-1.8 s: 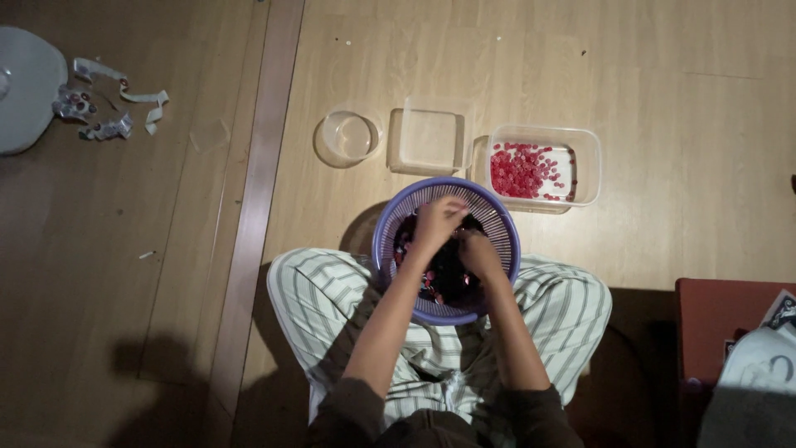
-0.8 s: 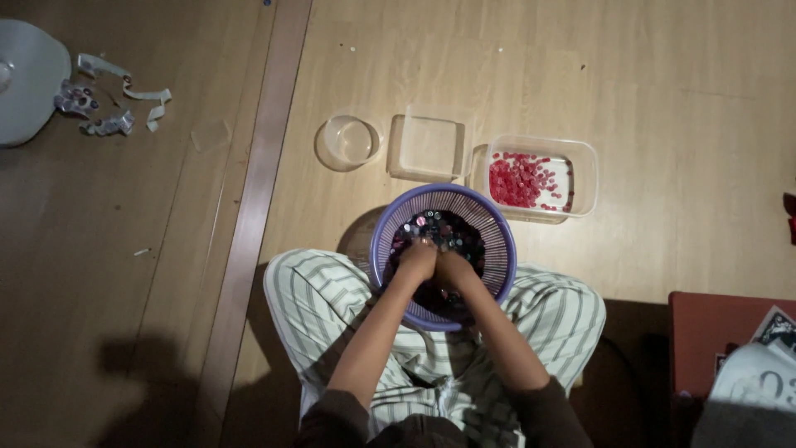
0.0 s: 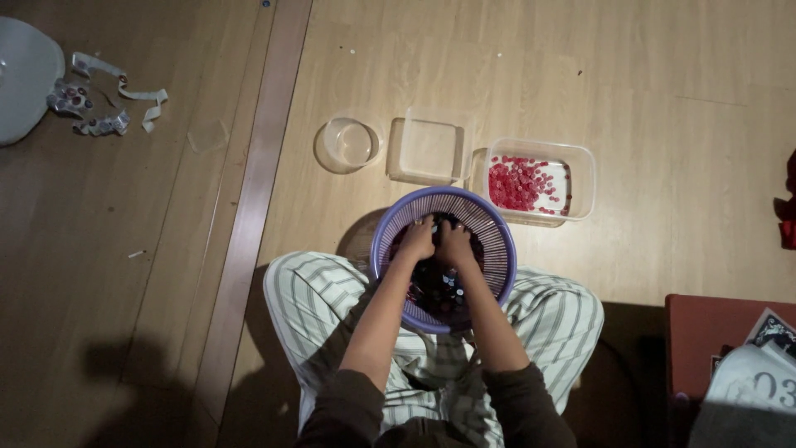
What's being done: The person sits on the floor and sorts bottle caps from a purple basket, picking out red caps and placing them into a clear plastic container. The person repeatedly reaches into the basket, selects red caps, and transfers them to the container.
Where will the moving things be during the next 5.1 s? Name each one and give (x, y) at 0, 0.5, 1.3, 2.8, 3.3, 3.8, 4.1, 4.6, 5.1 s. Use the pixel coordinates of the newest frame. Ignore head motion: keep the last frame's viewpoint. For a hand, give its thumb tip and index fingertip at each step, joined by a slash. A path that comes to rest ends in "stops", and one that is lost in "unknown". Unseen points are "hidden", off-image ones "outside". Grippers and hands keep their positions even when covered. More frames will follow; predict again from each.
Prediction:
small red cap: hidden hidden hidden hidden hidden hidden hidden (444, 232) (463, 247)
left hand: (428, 246)/(429, 216) (438, 291)/(436, 281) (432, 302)/(422, 254) (418, 229)/(417, 229) (420, 235)/(419, 225) (432, 226)/(430, 229) (429, 233)/(431, 232) (430, 223)/(430, 220) (499, 195)/(499, 176)
right hand: (435, 250)/(443, 227) (434, 296)/(432, 277) (429, 293)/(448, 252) (461, 243)/(456, 234) (435, 249)/(436, 245) (444, 241)/(445, 241) (445, 240)/(448, 239) (446, 233)/(444, 228) (460, 242)/(459, 237)

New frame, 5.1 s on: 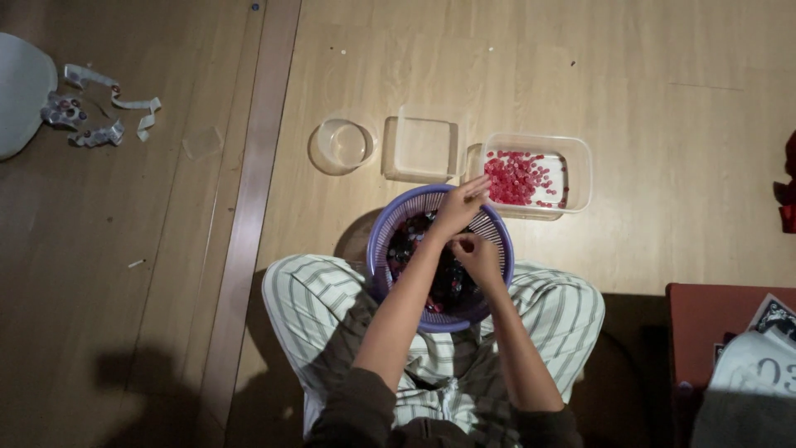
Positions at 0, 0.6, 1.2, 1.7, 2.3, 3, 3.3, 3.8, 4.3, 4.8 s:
left hand: (490, 193)/(490, 174) (425, 227)/(430, 222) (429, 251)/(437, 243) (430, 232)/(435, 224) (430, 226)/(432, 222) (426, 222)/(422, 228) (430, 225)/(419, 224) (513, 184)/(506, 161) (425, 220)/(426, 215) (432, 270)/(421, 257)
right hand: (454, 242)/(453, 237) (481, 206)/(480, 202) (446, 227)/(442, 222) (445, 226)/(447, 226) (515, 179)/(522, 166) (443, 265)/(449, 257) (441, 266)/(442, 254) (448, 248)/(447, 241) (460, 225)/(464, 219) (483, 213)/(486, 205)

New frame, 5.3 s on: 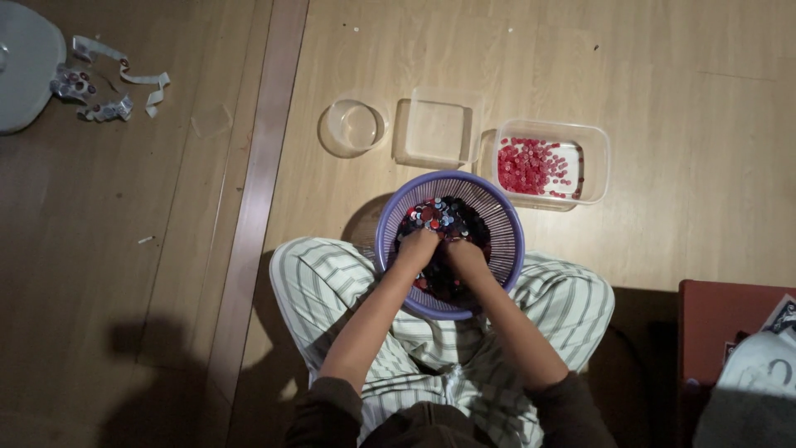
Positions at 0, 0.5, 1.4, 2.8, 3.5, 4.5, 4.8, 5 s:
left hand: (436, 236)/(436, 244) (427, 226)/(425, 225) (518, 173)/(513, 148) (441, 223)/(441, 216) stops
right hand: (452, 252)/(449, 249) (437, 254)/(439, 253) (436, 255)/(439, 250) (442, 222)/(439, 222) (441, 228)/(442, 219) stops

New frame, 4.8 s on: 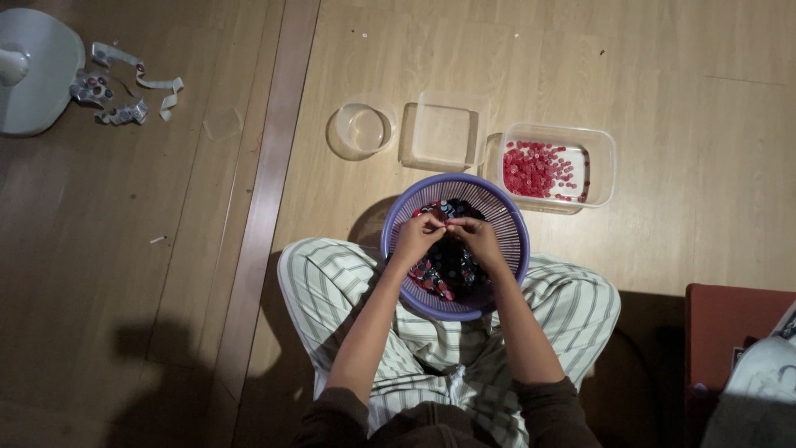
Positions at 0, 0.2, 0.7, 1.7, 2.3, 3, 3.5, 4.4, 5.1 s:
left hand: (446, 231)/(445, 224) (444, 229)/(442, 223) (446, 228)/(444, 223) (460, 224)/(457, 221) (463, 228)/(459, 222) (443, 247)/(442, 244) (451, 287)/(446, 251) (430, 212)/(433, 211) (451, 227)/(454, 217)
right hand: (446, 227)/(448, 218) (446, 226)/(448, 218) (452, 220)/(453, 216) (461, 228)/(461, 220) (461, 236)/(463, 231) (444, 274)/(447, 268) (458, 290)/(443, 277) (487, 236)/(484, 217) (467, 223)/(466, 212)

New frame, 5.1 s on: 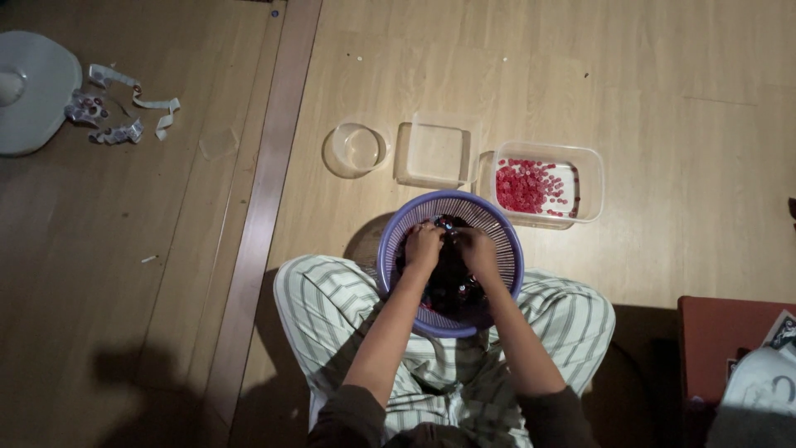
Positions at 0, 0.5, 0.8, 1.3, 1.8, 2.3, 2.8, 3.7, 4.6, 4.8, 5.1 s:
left hand: (442, 243)/(445, 233) (443, 238)/(443, 236) (448, 236)/(448, 232) (476, 230)/(471, 224) (482, 214)/(475, 200) (434, 237)/(439, 233) (443, 245)/(445, 243) (446, 253)/(446, 250) (447, 229)/(445, 222) (447, 230)/(444, 222) (492, 214)/(487, 209)
right hand: (457, 239)/(456, 228) (453, 243)/(453, 237) (456, 244)/(460, 239) (456, 247)/(459, 245) (459, 242)/(456, 239) (528, 202)/(533, 189) (465, 238)/(458, 233) (459, 244)/(461, 237) (455, 231)/(454, 225) (456, 231)/(454, 225) (456, 242)/(455, 236)

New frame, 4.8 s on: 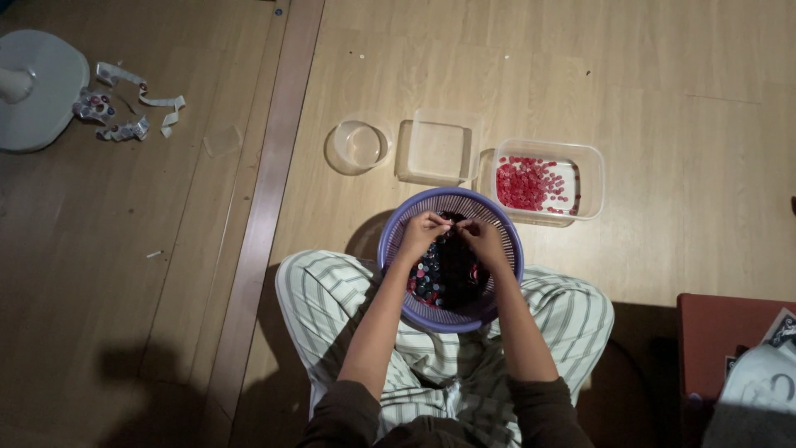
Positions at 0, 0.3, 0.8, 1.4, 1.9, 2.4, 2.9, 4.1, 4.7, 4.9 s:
left hand: (450, 228)/(447, 221) (496, 212)/(490, 207) (472, 202)/(470, 195) (433, 277)/(426, 238) (431, 306)/(434, 248) (448, 289)/(432, 240) (444, 218)/(438, 217) (445, 237)/(443, 234) (452, 232)/(452, 224) (451, 230)/(449, 222)
right hand: (459, 229)/(457, 223) (459, 240)/(458, 234) (471, 228)/(471, 223) (476, 270)/(473, 272) (428, 305)/(451, 282) (448, 284)/(439, 281) (451, 221)/(470, 223) (452, 239)/(454, 231) (462, 231)/(463, 230) (461, 232)/(461, 229)

